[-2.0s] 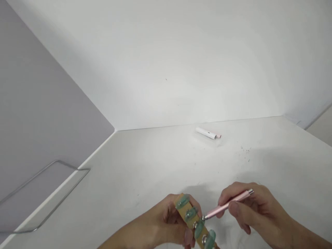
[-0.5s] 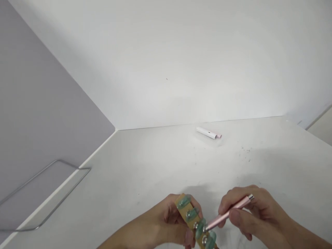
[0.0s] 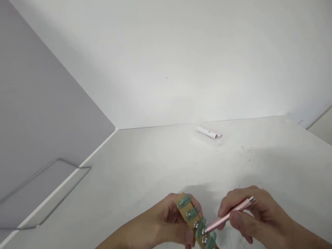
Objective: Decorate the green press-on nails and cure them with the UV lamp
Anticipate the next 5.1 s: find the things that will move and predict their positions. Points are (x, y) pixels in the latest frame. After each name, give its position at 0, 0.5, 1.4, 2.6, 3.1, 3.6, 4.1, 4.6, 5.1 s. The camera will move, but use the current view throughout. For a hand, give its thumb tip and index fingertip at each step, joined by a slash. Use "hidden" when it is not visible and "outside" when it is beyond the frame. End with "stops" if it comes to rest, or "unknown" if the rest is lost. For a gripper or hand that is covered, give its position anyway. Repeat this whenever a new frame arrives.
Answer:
pink magnetic nail pen: (229, 215) (228, 216) (229, 204) (228, 206) (229, 209) (229, 218) (237, 198) (229, 207) (229, 210)
left hand: (196, 241)/(200, 224) (198, 243)/(202, 225) outside/(202, 230) (199, 243)/(202, 226) (200, 242)/(203, 227) (202, 239)/(204, 227) (194, 236)/(199, 220) (192, 233)/(198, 219) (192, 233)/(198, 219)
right hand: (225, 214)/(214, 224) (225, 215)/(213, 229) (227, 195)/(225, 212) (225, 202)/(219, 215) (225, 206)/(220, 221) (226, 218)/(217, 231) (233, 186)/(233, 206) (224, 202)/(221, 218) (223, 207)/(223, 222)

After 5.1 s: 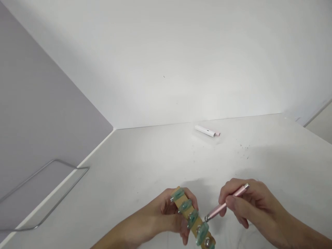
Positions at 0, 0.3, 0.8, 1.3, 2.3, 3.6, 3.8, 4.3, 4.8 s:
right hand: (221, 200)/(222, 215) (222, 197)/(223, 214) (222, 200)/(225, 218) (222, 197)/(223, 213) (221, 199)/(220, 214) (223, 202)/(225, 216) (222, 203)/(226, 220) (221, 196)/(225, 215) (222, 201)/(222, 217)

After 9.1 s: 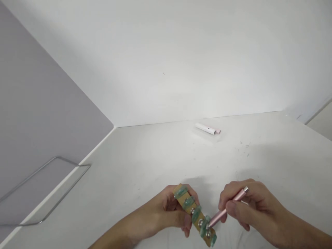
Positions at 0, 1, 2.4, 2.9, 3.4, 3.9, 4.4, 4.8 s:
pink magnetic nail pen: (228, 208) (228, 208) (230, 199) (229, 209) (232, 201) (227, 204) (228, 208) (229, 198)
right hand: (222, 203)/(221, 218) (222, 203)/(223, 217) (224, 191)/(226, 209) (222, 202)/(226, 221) (225, 193)/(228, 212) (223, 200)/(223, 216) (223, 203)/(224, 219) (223, 190)/(224, 208)

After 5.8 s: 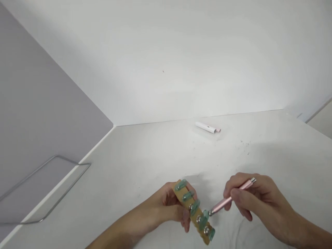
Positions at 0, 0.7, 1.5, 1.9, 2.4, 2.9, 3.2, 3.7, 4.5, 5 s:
pink magnetic nail pen: (232, 196) (230, 204) (227, 196) (229, 196) (232, 199) (231, 201) (231, 202) (231, 204) (234, 199) (234, 203)
right hand: (224, 192)/(226, 209) (223, 200)/(223, 217) (224, 194)/(219, 207) (226, 186)/(225, 204) (226, 189)/(229, 209) (224, 192)/(227, 211) (225, 194)/(230, 215) (223, 198)/(231, 217) (225, 192)/(230, 211) (227, 197)/(235, 216)

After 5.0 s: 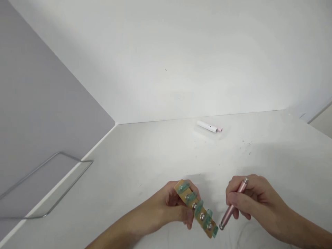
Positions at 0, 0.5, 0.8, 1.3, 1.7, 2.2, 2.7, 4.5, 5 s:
wooden holder with green press-on nails: (196, 208) (196, 206) (196, 208) (196, 207) (196, 207) (192, 209) (193, 208) (150, 224) hidden
pink magnetic nail pen: (233, 203) (231, 209) (232, 201) (230, 209) (227, 199) (232, 202) (231, 208) (198, 131) (180, 143)
left hand: (194, 219)/(196, 206) (193, 217)/(196, 204) (194, 221)/(196, 207) (195, 218)/(196, 206) (196, 218)/(197, 207) (189, 217)/(192, 204) (190, 216)/(193, 204) outside/(156, 218) unknown
right hand: (226, 197)/(234, 216) (223, 203)/(230, 220) (224, 196)/(230, 215) (224, 203)/(230, 222) (223, 198)/(220, 212) (226, 191)/(230, 212) (222, 198)/(225, 218) (188, 123)/(191, 119) (179, 133)/(183, 128)

